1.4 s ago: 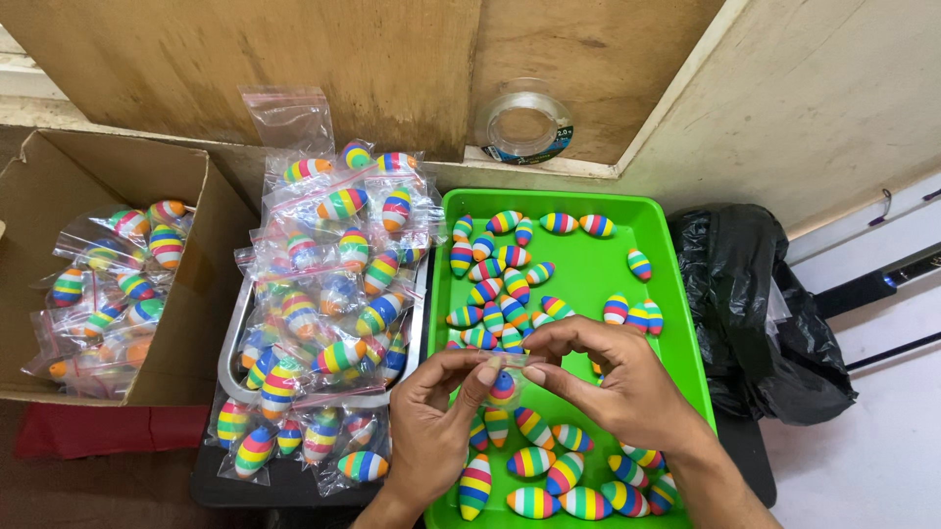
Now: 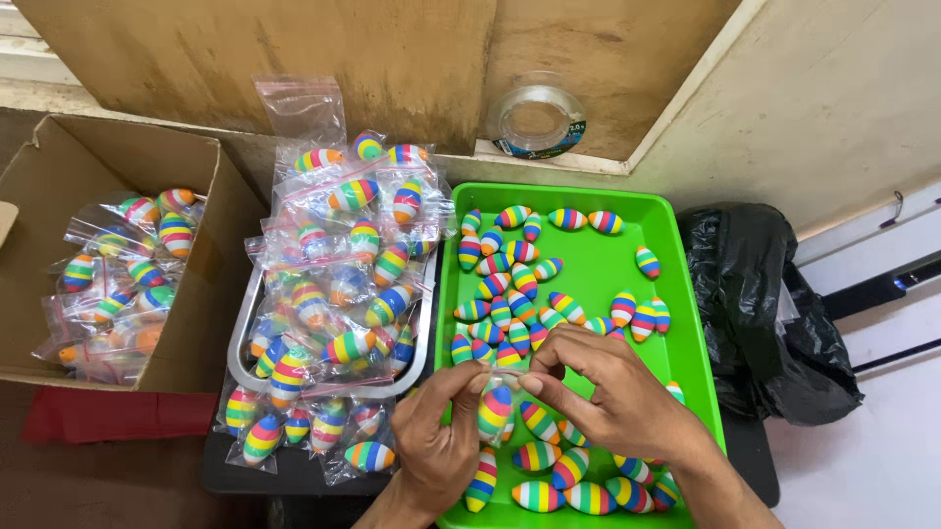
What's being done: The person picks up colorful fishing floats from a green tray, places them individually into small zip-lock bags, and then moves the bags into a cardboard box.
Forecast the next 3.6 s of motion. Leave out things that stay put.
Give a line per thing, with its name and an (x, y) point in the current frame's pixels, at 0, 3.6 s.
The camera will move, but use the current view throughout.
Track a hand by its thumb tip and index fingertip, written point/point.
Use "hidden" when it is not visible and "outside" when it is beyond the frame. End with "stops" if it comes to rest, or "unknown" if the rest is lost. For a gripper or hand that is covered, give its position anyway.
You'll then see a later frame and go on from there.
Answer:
striped float sealed in a zip-lock bag: (496, 410) (409, 414)
left hand: (479, 385)/(484, 367) (428, 505)/(448, 504)
right hand: (526, 380)/(548, 389) (887, 294)/(880, 287)

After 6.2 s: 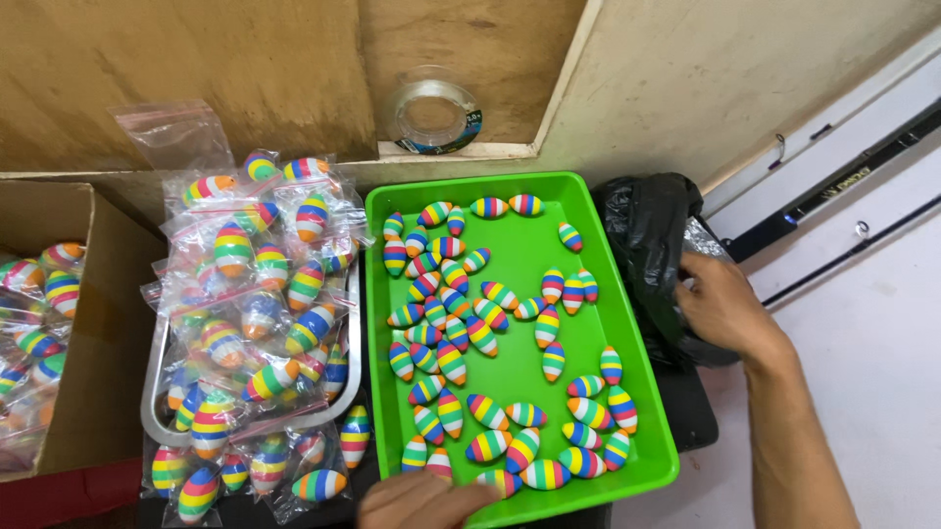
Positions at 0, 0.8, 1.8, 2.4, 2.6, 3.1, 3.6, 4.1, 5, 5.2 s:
black plastic bag: (659, 264) (679, 270) (713, 243) (709, 272) (709, 263) (712, 271) stops
small clear zip-lock bag: hidden hidden hidden hidden hidden hidden hidden hidden (598, 327) (471, 417)
left hand: (481, 527)/(498, 485) (641, 292)/(641, 287) (604, 296)/(619, 298) (628, 333)/(643, 335) (617, 323)/(647, 302) (617, 327)/(646, 312) (616, 342)/(672, 288) (582, 517)/(572, 437) (445, 513)/(447, 474) (444, 494)/(423, 397)
right hand: (682, 283)/(667, 284) (752, 260)/(749, 264) (846, 216)/(844, 208) (768, 251)/(786, 239) (790, 243)/(803, 231) (775, 241)/(798, 227) (766, 223)/(746, 218) (705, 264)/(691, 215) (623, 341)/(612, 323) (501, 419)/(492, 403)

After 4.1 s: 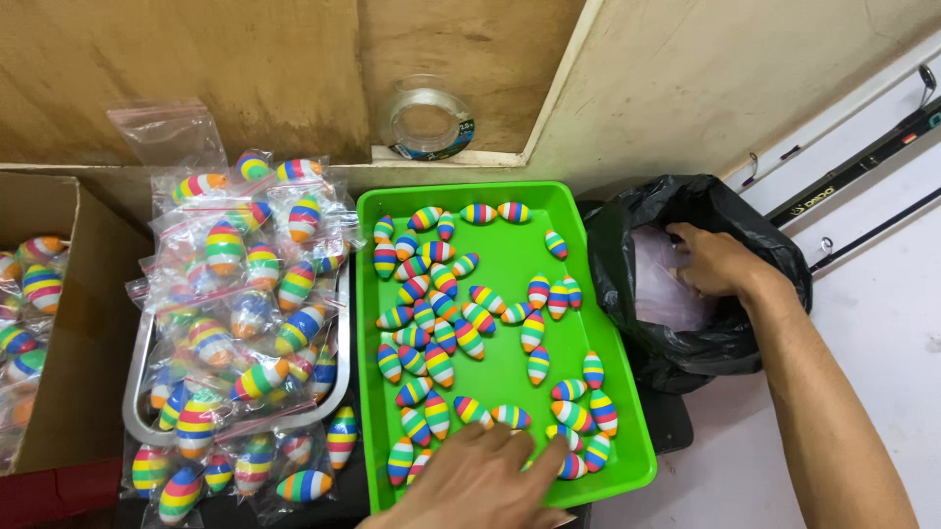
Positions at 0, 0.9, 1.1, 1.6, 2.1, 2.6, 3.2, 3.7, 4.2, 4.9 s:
small clear zip-lock bag: hidden (582, 334) (459, 420) (422, 447) (438, 439) (437, 460) (432, 467) (395, 434) (391, 426) (423, 413)
rainbow striped fishing float: (422, 466) (422, 466) (422, 466) (422, 466) (422, 466) (422, 466) (422, 466) (422, 466) (423, 486) (468, 367)
left hand: (565, 518)/(555, 440) (433, 514)/(435, 476) (434, 494)/(414, 400) (414, 438)/(425, 441) (416, 436)/(426, 437) (416, 451)/(429, 453) (459, 471)/(445, 432) (416, 442)/(399, 394) (422, 440)/(369, 394) (457, 422)/(414, 374)
right hand: (682, 275)/(669, 228) (606, 347)/(595, 330) (489, 422)/(480, 406) (443, 434)/(443, 431) (490, 426)/(467, 398) (454, 466)/(452, 464) (443, 496)/(444, 482) (482, 443)/(478, 419) (406, 503)/(405, 455) (466, 397)/(486, 348)

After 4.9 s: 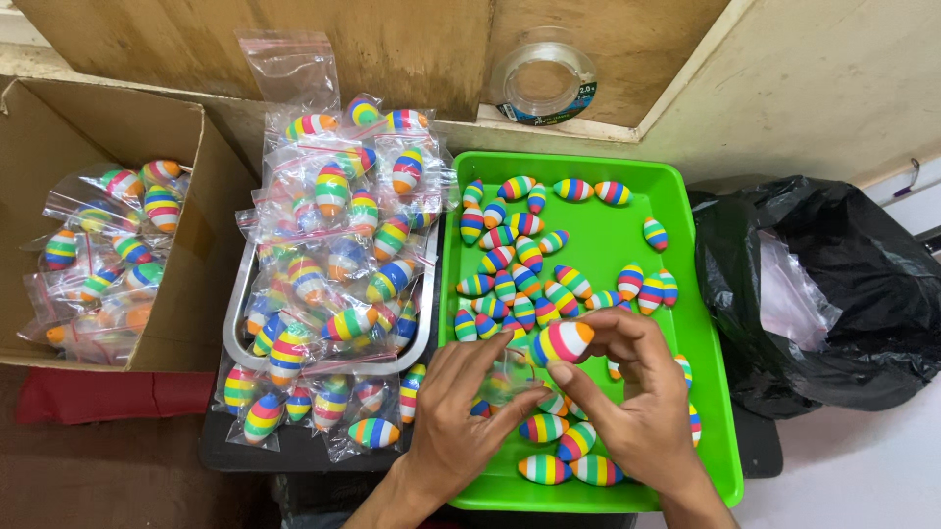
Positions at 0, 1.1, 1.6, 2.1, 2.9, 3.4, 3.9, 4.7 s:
small clear zip-lock bag: (515, 379) (519, 382) (521, 378) (529, 386) (532, 408) (515, 404) (508, 406) (422, 346)
rainbow striped fishing float: (562, 341) (516, 386) (524, 380) (530, 389) (530, 413) (508, 410) (494, 408) (399, 349)
left hand: (548, 394)/(510, 337) (555, 426)/(527, 326) (526, 367)/(529, 355) (519, 361)/(526, 361) (525, 380)/(537, 379) (498, 379)/(512, 368) (492, 405)/(479, 359) (368, 463)/(359, 454)
right hand: (557, 371)/(586, 325) (552, 367)/(540, 366) (547, 374)/(539, 368) (554, 376)/(559, 351) (540, 383)/(542, 393) (545, 386)/(554, 396) (545, 389)/(535, 386) (448, 325)/(433, 329)

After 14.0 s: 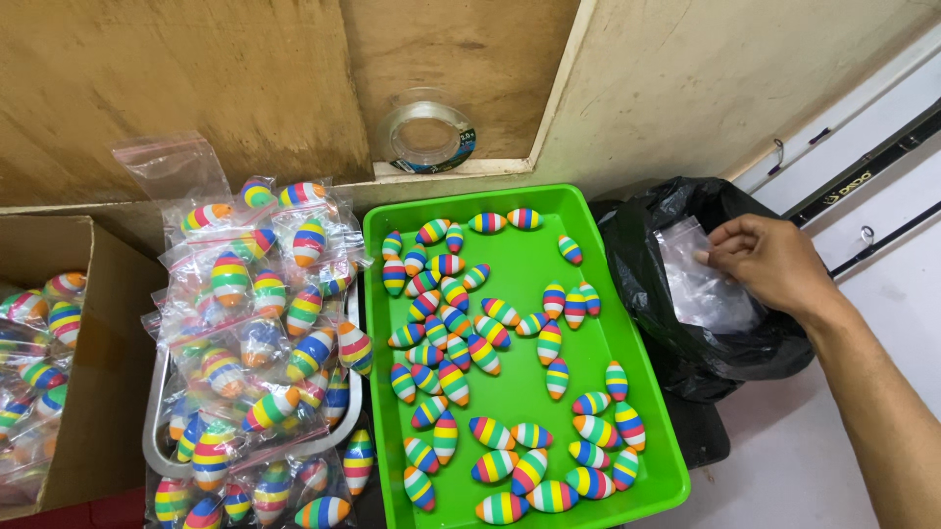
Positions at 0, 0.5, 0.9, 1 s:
small clear zip-lock bag: (684, 253) (712, 240) (715, 251) (672, 295)
right hand: (698, 257)/(708, 249) (739, 220)/(734, 230) (738, 272)/(734, 250) (699, 306)/(694, 292)

